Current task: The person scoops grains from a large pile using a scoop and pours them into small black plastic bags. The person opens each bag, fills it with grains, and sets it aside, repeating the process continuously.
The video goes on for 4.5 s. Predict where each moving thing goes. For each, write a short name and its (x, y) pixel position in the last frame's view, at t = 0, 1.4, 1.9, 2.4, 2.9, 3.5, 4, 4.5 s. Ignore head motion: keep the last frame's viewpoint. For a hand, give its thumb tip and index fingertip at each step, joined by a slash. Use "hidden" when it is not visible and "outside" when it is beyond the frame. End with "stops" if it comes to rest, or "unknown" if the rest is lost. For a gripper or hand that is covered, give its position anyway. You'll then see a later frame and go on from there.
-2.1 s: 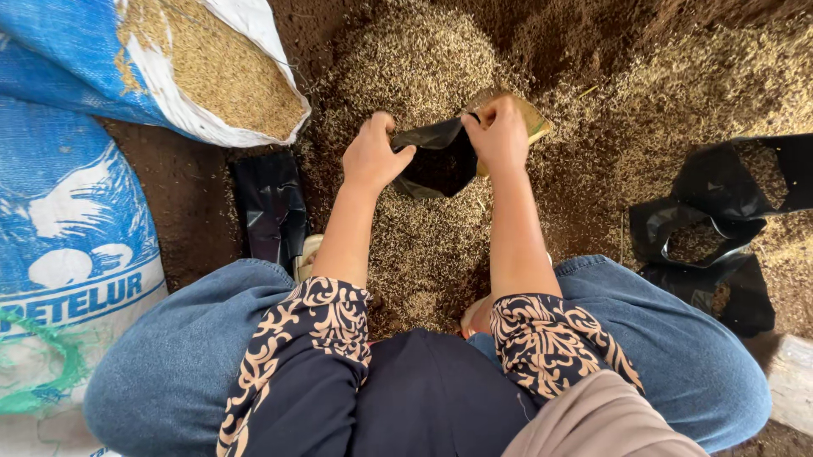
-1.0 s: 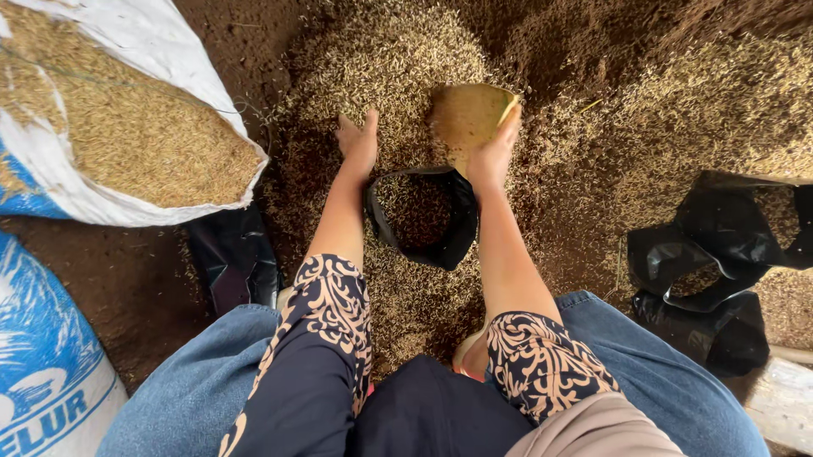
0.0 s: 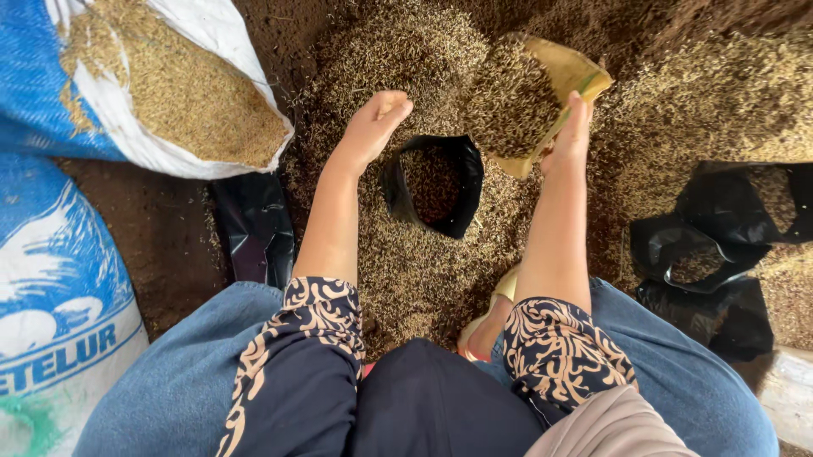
black plastic planting bag: (433, 184) (423, 180) (421, 156) (439, 165) (436, 156) (442, 157) (438, 163) (435, 154)
yellow plastic scoop: (549, 102) (516, 144) stops
left hand: (415, 102)/(408, 99) (413, 201)/(407, 215) (388, 158)/(387, 178) (410, 165)/(422, 176) (385, 181)/(389, 172) (401, 169)/(391, 169) (408, 149)/(397, 165) (431, 167)/(402, 168)
right hand: (572, 92)/(583, 91) (475, 156)/(485, 161) (462, 140)/(468, 148) (469, 115)/(478, 131) (436, 155)/(442, 152) (463, 156)/(472, 153) (457, 143)/(437, 150) (417, 164)/(402, 174)

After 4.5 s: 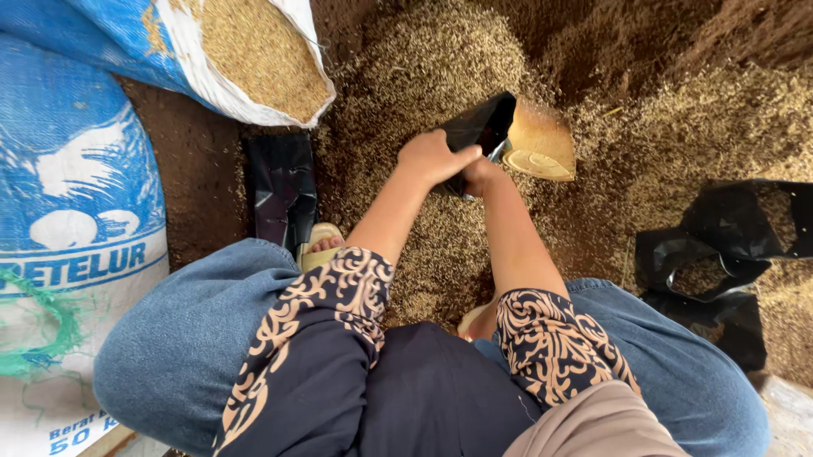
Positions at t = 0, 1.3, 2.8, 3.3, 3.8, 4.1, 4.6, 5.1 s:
black plastic planting bag: (475, 137) (466, 152) (471, 143) (472, 141) (469, 147) (467, 151) (470, 110) (465, 113)
yellow plastic scoop: (540, 141) (540, 141) (540, 141) (540, 141) (548, 134) (573, 136) stops
left hand: (470, 148)/(441, 147) (416, 157)/(417, 147) (458, 139)/(437, 167) (458, 162)/(452, 168) (414, 152)/(414, 144) (412, 166)/(421, 144) (450, 171)/(434, 150) (432, 160)/(424, 158)
right hand: (453, 148)/(437, 156) (446, 197)/(455, 183) (482, 145)/(467, 148) (451, 158)/(445, 165) (534, 153)/(525, 148) (468, 198)/(478, 165) (496, 135)/(504, 108) (476, 169)/(481, 162)

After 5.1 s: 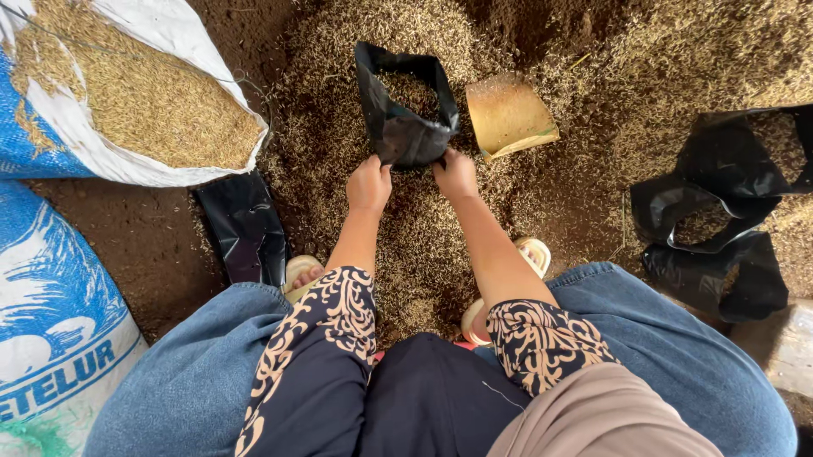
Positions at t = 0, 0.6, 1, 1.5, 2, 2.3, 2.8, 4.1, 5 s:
black plastic planting bag: (406, 108) (413, 114) (412, 113) (420, 146) (424, 152) (429, 154) (431, 153) (430, 125) (441, 126)
left hand: (385, 164)/(377, 163) (388, 169)/(382, 172) (386, 130)/(397, 94) (422, 181)/(417, 181) (399, 133)/(395, 130) (407, 134)/(400, 134) (403, 149)/(398, 152) (415, 145)/(406, 148) (381, 144)/(383, 134)
right hand: (433, 162)/(438, 153) (440, 167)/(447, 162) (474, 98)/(487, 97) (455, 153)/(465, 138) (451, 119)/(450, 107) (461, 107)/(462, 101) (461, 112)/(471, 112) (418, 141)/(408, 144) (418, 177)/(424, 168)

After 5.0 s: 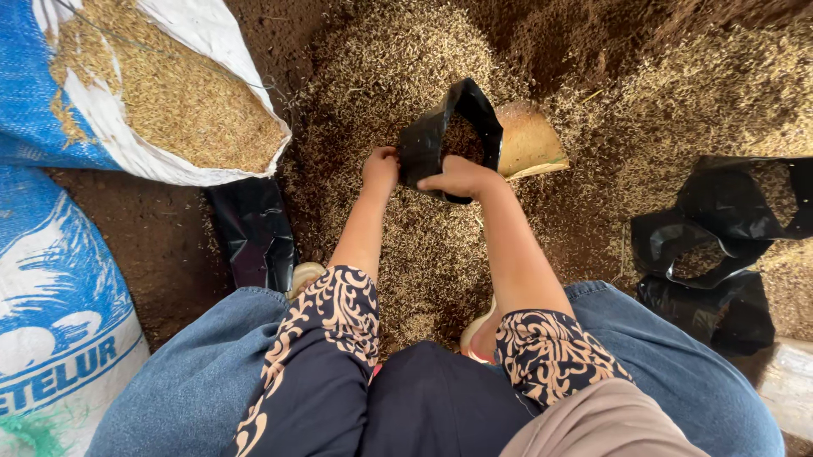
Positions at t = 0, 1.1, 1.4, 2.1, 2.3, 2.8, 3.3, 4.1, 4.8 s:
black plastic planting bag: (452, 140) (452, 139) (454, 136) (449, 145) (455, 139) (443, 141) (421, 173) (424, 163) (430, 178)
yellow plastic scoop: (528, 141) (528, 141) (528, 141) (528, 141) (528, 141) (528, 141) (528, 141) (528, 141) (525, 100)
left hand: (392, 154)/(395, 145) (414, 191)/(404, 159) (438, 135)/(412, 163) (432, 158)/(425, 164) (423, 153)/(411, 165) (427, 148)/(402, 172) (378, 170)/(368, 178) (386, 171)/(370, 127) (357, 77)/(338, 64)
right hand: (429, 187)/(434, 179) (469, 129)/(451, 136) (441, 158)/(439, 162) (429, 172)/(436, 176) (430, 161)/(425, 174) (464, 116)/(472, 114) (467, 136)/(471, 139) (446, 148)/(474, 113) (541, 128)/(586, 100)

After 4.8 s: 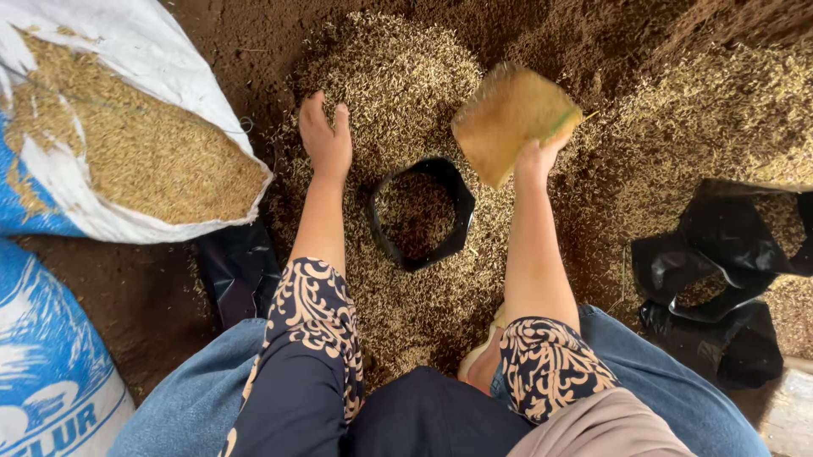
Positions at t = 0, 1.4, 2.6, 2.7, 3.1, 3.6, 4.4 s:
black plastic planting bag: (420, 213) (420, 213) (423, 208) (419, 213) (404, 221) (411, 208) (633, 300)
yellow plastic scoop: (514, 122) (533, 91) (501, 117) (462, 129) (454, 166) stops
left hand: (341, 108)/(321, 94) (405, 139)/(400, 134) (419, 171)/(416, 176) (414, 172)/(410, 174) (385, 201)/(378, 214) (382, 205)/(354, 200) (570, 275)/(548, 268)
right hand: (533, 150)/(577, 120) (537, 103)/(540, 99) (516, 129)/(546, 135) (493, 132)/(520, 135) (434, 204)/(448, 196) (449, 194)/(471, 208) (644, 282)/(665, 284)

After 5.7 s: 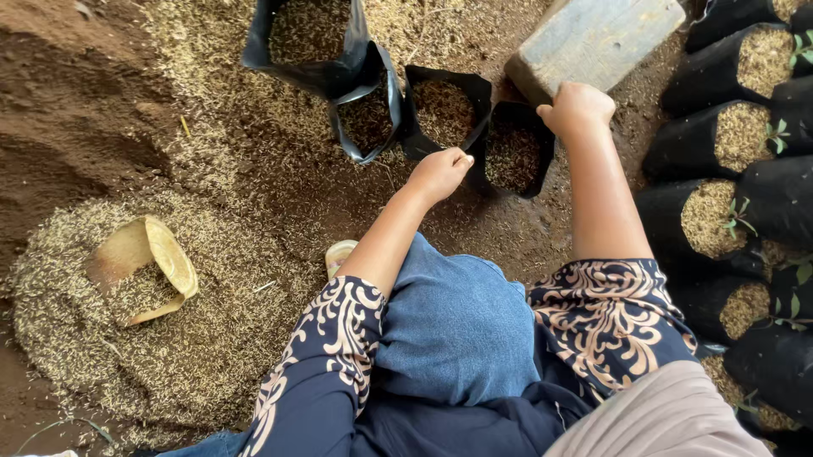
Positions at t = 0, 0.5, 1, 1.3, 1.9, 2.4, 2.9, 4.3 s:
black plastic planting bag: (512, 152) (420, 158) stops
black plastic planting bag: outside outside outside outside (140, 440) (133, 455) outside (143, 347)
pale wooden block: (597, 44) (471, 72) hidden hidden hidden hidden hidden hidden
left hand: (472, 158)/(461, 170) (272, 195)/(285, 195) (141, 343)/(156, 333) (173, 416)/(161, 428) (178, 428)/(179, 424) (141, 450)/(157, 444) outside/(139, 453) (138, 349)/(125, 343)
right hand: (539, 112)/(565, 108) (247, 189)/(265, 159) (73, 396)/(63, 361) (56, 453)/(58, 419) (158, 406)/(162, 402) (182, 400)/(165, 404) (178, 406)/(162, 413) (141, 277)/(153, 267)

